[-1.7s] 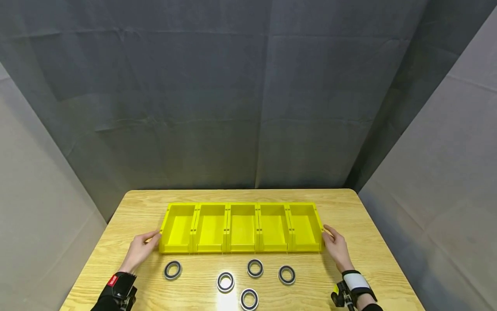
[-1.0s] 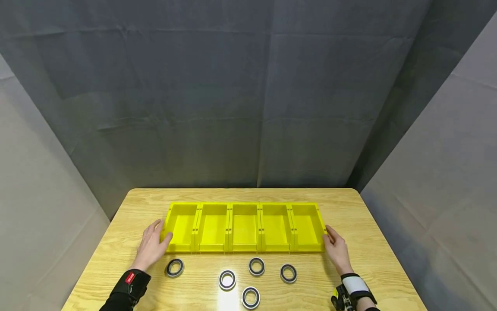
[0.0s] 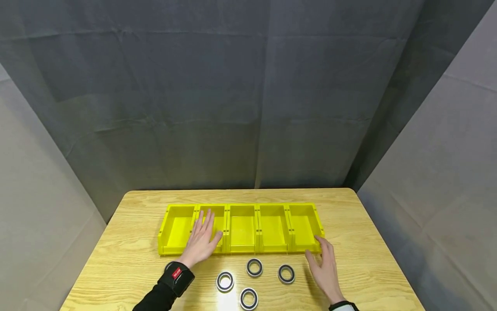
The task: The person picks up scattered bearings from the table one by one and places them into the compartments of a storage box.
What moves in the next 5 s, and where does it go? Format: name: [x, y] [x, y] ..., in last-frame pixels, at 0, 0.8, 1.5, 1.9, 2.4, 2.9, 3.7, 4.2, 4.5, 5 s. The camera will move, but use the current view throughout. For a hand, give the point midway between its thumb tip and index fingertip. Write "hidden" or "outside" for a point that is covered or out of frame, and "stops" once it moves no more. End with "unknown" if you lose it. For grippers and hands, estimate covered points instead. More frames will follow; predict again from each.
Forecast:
steel bearing with black seal: [287, 274] [287, 274] [287, 274] [285, 274] [286, 274] [287, 274] [300, 259] [307, 247] [307, 241] [307, 232]
left hand: [219, 221] [236, 218] [235, 223] stops
right hand: [312, 242] [284, 265] [280, 272] [279, 273] [281, 273] [282, 272] [295, 257] [302, 245] [302, 239] [302, 230]

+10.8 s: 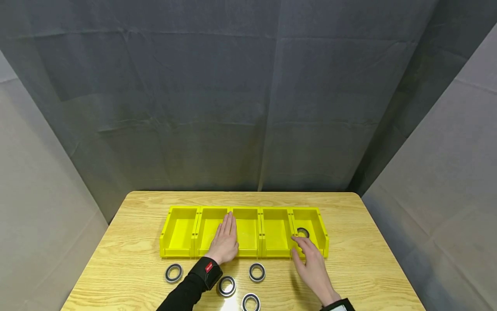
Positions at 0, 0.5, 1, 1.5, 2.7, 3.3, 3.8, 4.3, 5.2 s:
right hand: [293, 242] [285, 254] [278, 266] [274, 269] [265, 276] stops

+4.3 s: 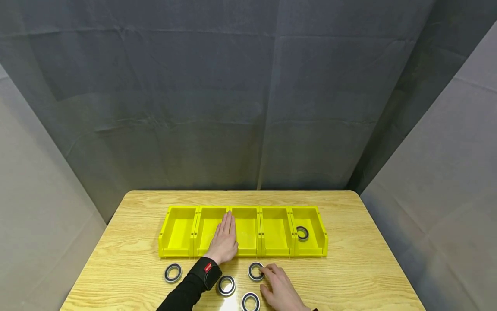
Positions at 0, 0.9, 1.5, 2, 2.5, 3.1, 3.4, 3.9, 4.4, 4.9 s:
steel bearing with black seal: [256, 271] [256, 271] [256, 271] [256, 271] [256, 272] [259, 276] [260, 273] [266, 259] [273, 247] [274, 237]
right hand: [262, 276] [261, 276] [256, 271] [252, 271] [253, 273] [255, 276] [257, 272] [262, 258] [268, 246] [269, 236]

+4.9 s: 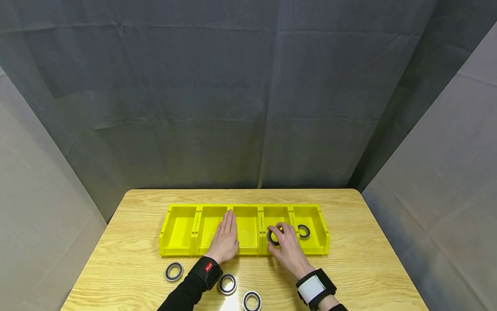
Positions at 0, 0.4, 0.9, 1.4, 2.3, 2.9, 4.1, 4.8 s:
right hand: [270, 235] [268, 230] [268, 228] [269, 226] [269, 230] [271, 235] [288, 217] [293, 211]

